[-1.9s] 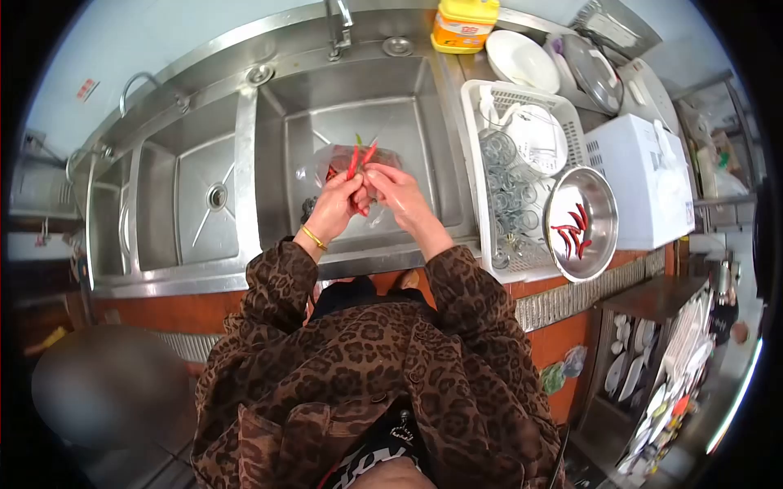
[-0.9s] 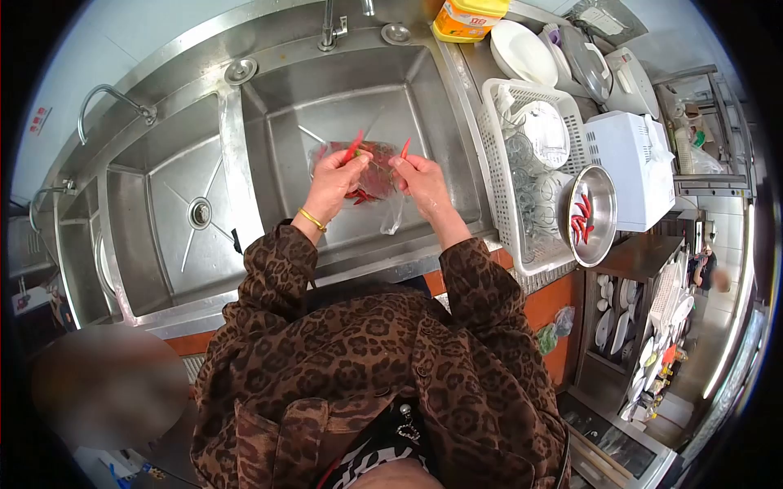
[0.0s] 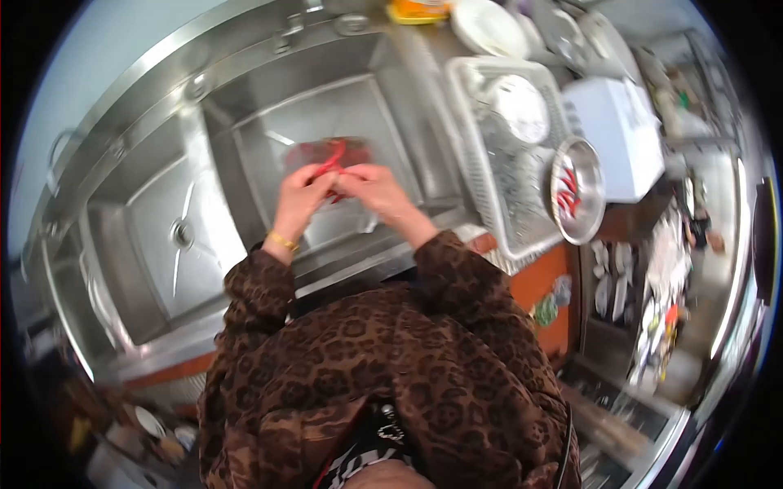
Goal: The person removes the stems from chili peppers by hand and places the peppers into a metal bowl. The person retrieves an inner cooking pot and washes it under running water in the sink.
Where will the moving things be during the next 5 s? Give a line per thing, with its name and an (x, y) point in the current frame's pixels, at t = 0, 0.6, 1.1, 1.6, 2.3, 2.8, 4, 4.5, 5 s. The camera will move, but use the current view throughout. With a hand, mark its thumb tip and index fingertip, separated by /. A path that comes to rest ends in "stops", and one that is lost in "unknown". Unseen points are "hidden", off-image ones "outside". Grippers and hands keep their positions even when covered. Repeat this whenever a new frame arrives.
handful of red chili peppers: (332, 163) (344, 167) (361, 172) (305, 155) (312, 159) (329, 163) (345, 184) (343, 175) (345, 197)
bunch of green chili stems: hidden hidden hidden (376, 181) hidden hidden (379, 164) hidden hidden
left hand: (330, 176)/(333, 173) (344, 182)/(348, 179) (353, 182)/(352, 175) (307, 166)/(313, 167) (313, 159)/(320, 156) (334, 174)/(341, 174) (335, 189)/(344, 187) (335, 178)/(344, 179) (338, 171)/(350, 174)
right hand: (341, 180)/(337, 187) (352, 194)/(359, 198) (357, 195)/(364, 192) (364, 162)/(358, 162) (340, 193)/(339, 198) (342, 178)/(335, 174) (370, 144)/(359, 144) (357, 185)/(357, 193) (364, 164)/(358, 175)

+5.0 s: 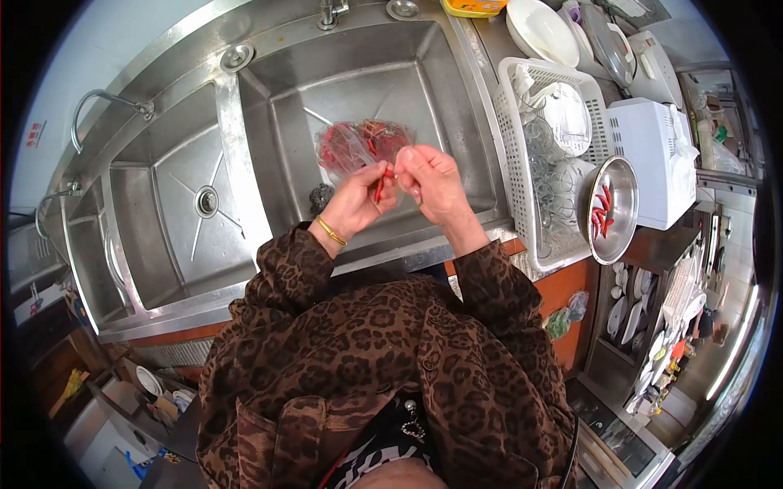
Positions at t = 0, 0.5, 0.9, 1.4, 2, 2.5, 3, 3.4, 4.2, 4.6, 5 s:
clear plastic bag of chilies: (362, 148) (362, 148) (362, 148) (362, 148) (377, 145) (382, 139) (375, 136) (372, 145) (388, 137) (387, 144) (385, 146)
handful of red chili peppers: (382, 185) (502, 148) (636, 202) hidden hidden hidden hidden hidden hidden hidden hidden
left hand: (378, 157)/(389, 162) (495, 108)/(529, 129) (659, 179)/(654, 199) (561, 74)/(577, 100) (381, 148)/(380, 148) (368, 136)/(366, 138) (387, 160)/(386, 167) (326, 192)/(320, 194) (407, 146)/(406, 138) (395, 172)/(393, 163) (372, 171)/(370, 165)
right hand: (406, 154)/(399, 165) (442, 181)/(441, 187) (464, 184)/(458, 194) (465, 186)/(456, 179) (440, 174)/(430, 170) (412, 174)/(403, 171) (396, 188)/(393, 190) (386, 188)/(383, 177) (417, 177)/(417, 179) (408, 177)/(408, 179) (410, 168)/(411, 170)

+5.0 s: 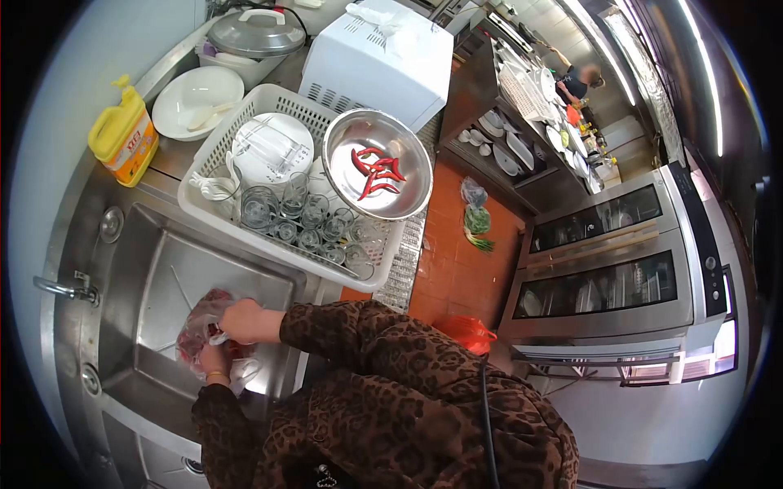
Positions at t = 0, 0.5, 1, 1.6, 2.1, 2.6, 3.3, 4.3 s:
clear plastic bag of chilies: (208, 331) (215, 345) (195, 387) stops
handful of red chili peppers: hidden hidden (207, 355) (201, 352) (215, 380) (200, 379) (201, 382) (214, 373)
left hand: (227, 344)/(222, 340) (219, 336)/(219, 328) (197, 347)/(203, 343) (197, 356)/(203, 351) (194, 357)/(200, 357) (182, 373)/(186, 370) (182, 376)/(183, 370) (212, 365)/(214, 359)
right hand: (232, 331)/(235, 328) (231, 322)/(223, 321) (224, 333)/(222, 339) (219, 349)/(225, 357) (216, 383)/(223, 385) (217, 359)/(224, 367) (215, 367)/(219, 370) (221, 357)/(228, 361)

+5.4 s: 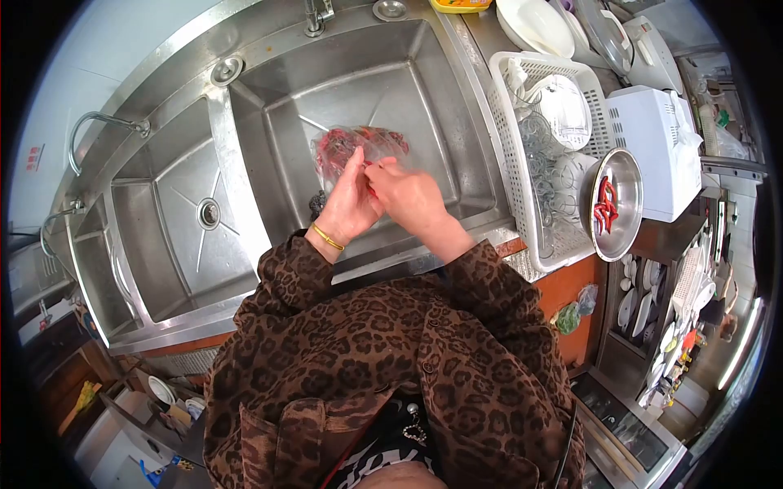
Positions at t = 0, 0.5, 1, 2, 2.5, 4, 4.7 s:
handful of red chili peppers: (369, 183) (386, 170) (421, 173) hidden hidden hidden hidden
handful of red chili peppers: hidden hidden hidden hidden hidden (384, 163) (360, 157)
left hand: (359, 152)/(392, 162) (388, 169)/(400, 173) (423, 184)/(434, 182) (599, 108)/(601, 112) (383, 187)/(386, 189) (385, 166)/(393, 164) (363, 130)/(374, 119)
right hand: (380, 180)/(377, 177) (405, 165)/(400, 160) (444, 167)/(448, 178) (503, 183)/(500, 191) (409, 201)/(403, 201) (434, 170)/(428, 171) (419, 166)/(416, 172)

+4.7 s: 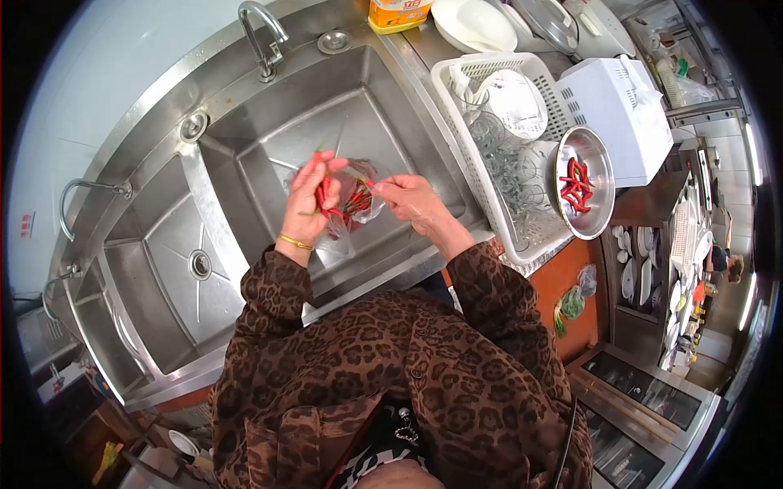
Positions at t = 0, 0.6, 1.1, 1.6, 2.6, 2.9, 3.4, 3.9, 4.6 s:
handful of red chili peppers: (323, 191) (354, 193) (363, 203) (369, 209) (340, 206) (343, 199) (337, 207) (341, 209) (337, 204)
bunch of green chili stems: hidden hidden hidden hidden (390, 212) (380, 206) (364, 196) (368, 186) (391, 205)
left hand: (320, 165)/(330, 153) (364, 192)/(370, 193) (370, 196)/(375, 197) (373, 200)/(375, 210) (329, 188)/(344, 180) (330, 189)/(344, 183) (323, 193)/(335, 190) (345, 201)/(346, 200) (337, 200)/(340, 195)
right hand: (378, 189)/(377, 195) (379, 188)/(379, 197) (385, 193)/(389, 207) (397, 194)/(386, 193) (382, 195)/(374, 200) (352, 214)/(357, 211) (344, 215)/(345, 210) (361, 192)/(358, 191) (377, 186)/(375, 190)

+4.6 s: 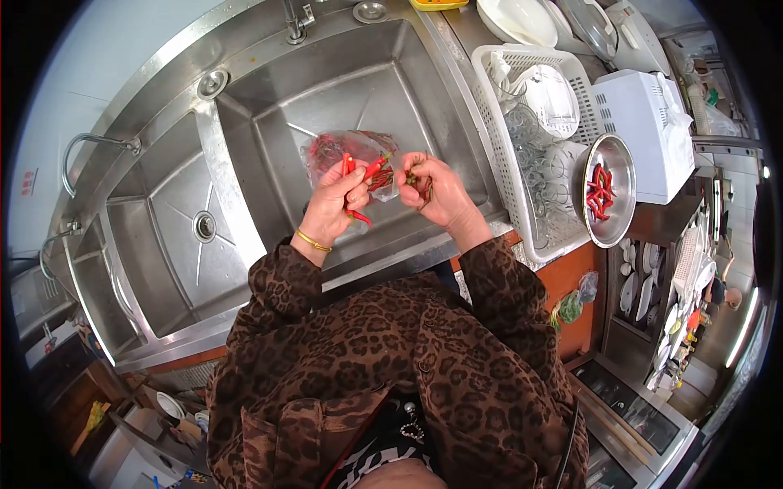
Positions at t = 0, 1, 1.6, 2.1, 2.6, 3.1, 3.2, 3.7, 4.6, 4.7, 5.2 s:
handful of red chili peppers: (361, 176) (357, 167) (346, 162) (383, 162) (420, 169) (637, 180) (631, 179) (613, 196) hidden hidden hidden
bunch of green chili stems: (420, 185) (419, 181) (425, 174) (429, 168) (451, 185) (468, 200) (476, 205) (488, 212) (495, 215) (503, 203) (530, 188)
single red chili pepper: hidden hidden hidden hidden hidden hidden hidden hidden (633, 204) (644, 195) (529, 160)
left hand: (362, 173)/(366, 168) (356, 166)/(359, 162) (343, 158)/(346, 152) (381, 168)/(395, 152) (428, 174)/(434, 163) (646, 184)/(651, 186) (639, 187)/(640, 186) (617, 185)/(620, 174) (627, 209)/(623, 207) (642, 201)/(636, 202) (525, 166)/(526, 171)
right hand: (407, 163)/(405, 167) (406, 166)/(399, 175) (373, 201)/(369, 198) (408, 169)/(410, 170) (438, 166)/(440, 169) (466, 183)/(467, 190) (474, 189)/(473, 193) (488, 197)/(490, 202) (496, 192)/(495, 195) (507, 185)/(498, 185) (524, 180)/(514, 182)

